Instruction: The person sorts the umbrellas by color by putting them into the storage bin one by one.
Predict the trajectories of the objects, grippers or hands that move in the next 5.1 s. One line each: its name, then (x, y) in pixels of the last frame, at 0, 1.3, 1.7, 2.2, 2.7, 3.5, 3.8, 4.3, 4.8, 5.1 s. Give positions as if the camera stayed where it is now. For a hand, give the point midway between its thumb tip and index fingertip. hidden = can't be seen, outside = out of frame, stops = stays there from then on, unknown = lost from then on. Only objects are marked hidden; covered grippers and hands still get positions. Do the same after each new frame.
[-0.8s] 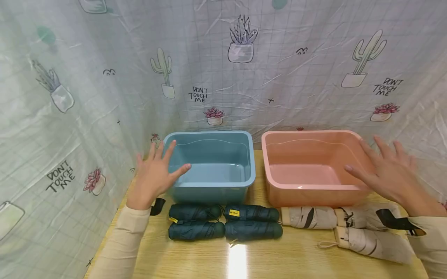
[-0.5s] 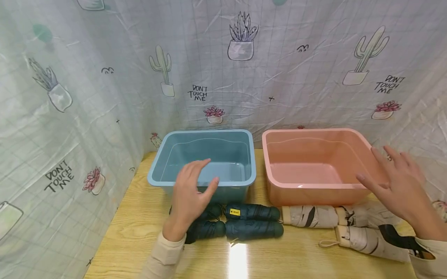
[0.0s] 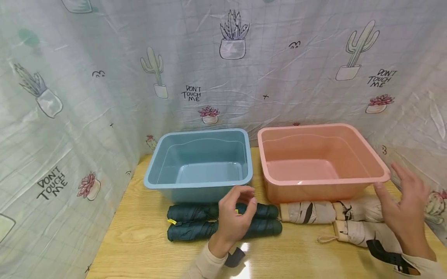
beige folded umbrella: (362, 210) (365, 209) (366, 209) (368, 208) (391, 206) (392, 162) (369, 139) (330, 129) (305, 138) (298, 145)
left hand: (254, 196) (267, 170) stops
right hand: (385, 173) (378, 199) (378, 208) (379, 200) (399, 196) (412, 153) (387, 127) (340, 117) (309, 128) (298, 135)

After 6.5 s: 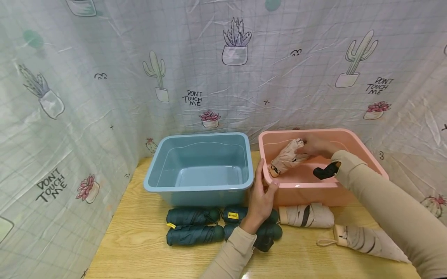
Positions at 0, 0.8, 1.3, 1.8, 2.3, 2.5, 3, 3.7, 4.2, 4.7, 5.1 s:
beige folded umbrella: (288, 157) (293, 164) stops
right hand: (293, 149) (301, 158) (303, 152) (315, 145) (341, 178) (346, 193) (333, 210) (317, 208) stops

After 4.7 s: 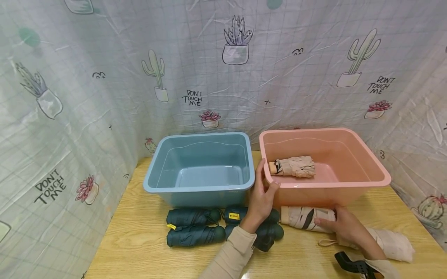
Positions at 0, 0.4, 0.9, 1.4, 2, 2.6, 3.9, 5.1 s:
beige folded umbrella: (309, 219) (310, 216) (310, 214) (314, 214) (334, 209) (344, 197) (343, 147) (304, 143)
right hand: (319, 211) (320, 211) (321, 207) (324, 208) (344, 203) (358, 186) (357, 132) (308, 132)

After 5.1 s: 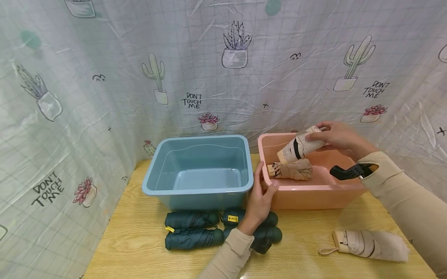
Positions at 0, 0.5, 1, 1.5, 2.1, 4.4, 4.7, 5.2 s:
beige folded umbrella: (302, 145) (289, 152) (286, 154) (285, 159) (287, 162) stops
right hand: (305, 134) (294, 142) (290, 146) (296, 153) (306, 144) (384, 238) (384, 241) (386, 247)

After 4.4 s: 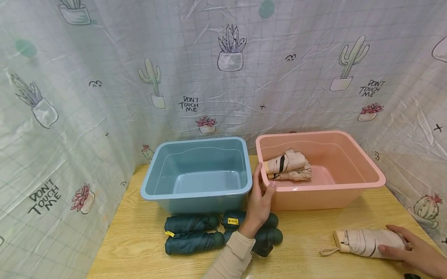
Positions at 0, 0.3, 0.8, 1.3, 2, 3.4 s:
beige folded umbrella: (370, 243) (370, 243) (371, 244) (373, 241) hidden (377, 219)

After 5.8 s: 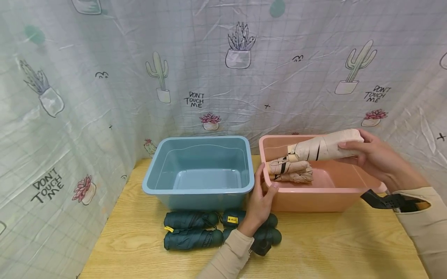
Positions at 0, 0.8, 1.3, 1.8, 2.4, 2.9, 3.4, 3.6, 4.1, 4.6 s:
beige folded umbrella: (325, 146) (298, 147) (290, 150) (289, 151) (290, 156) stops
left hand: (269, 173) (269, 173) (270, 173) (270, 173) (269, 173) (269, 173) (267, 174) (267, 186) (217, 189) (147, 164)
right hand: (339, 138) (305, 137) (295, 142) (294, 144) (301, 149) (310, 143) (311, 152) (312, 162) (297, 206) (273, 229)

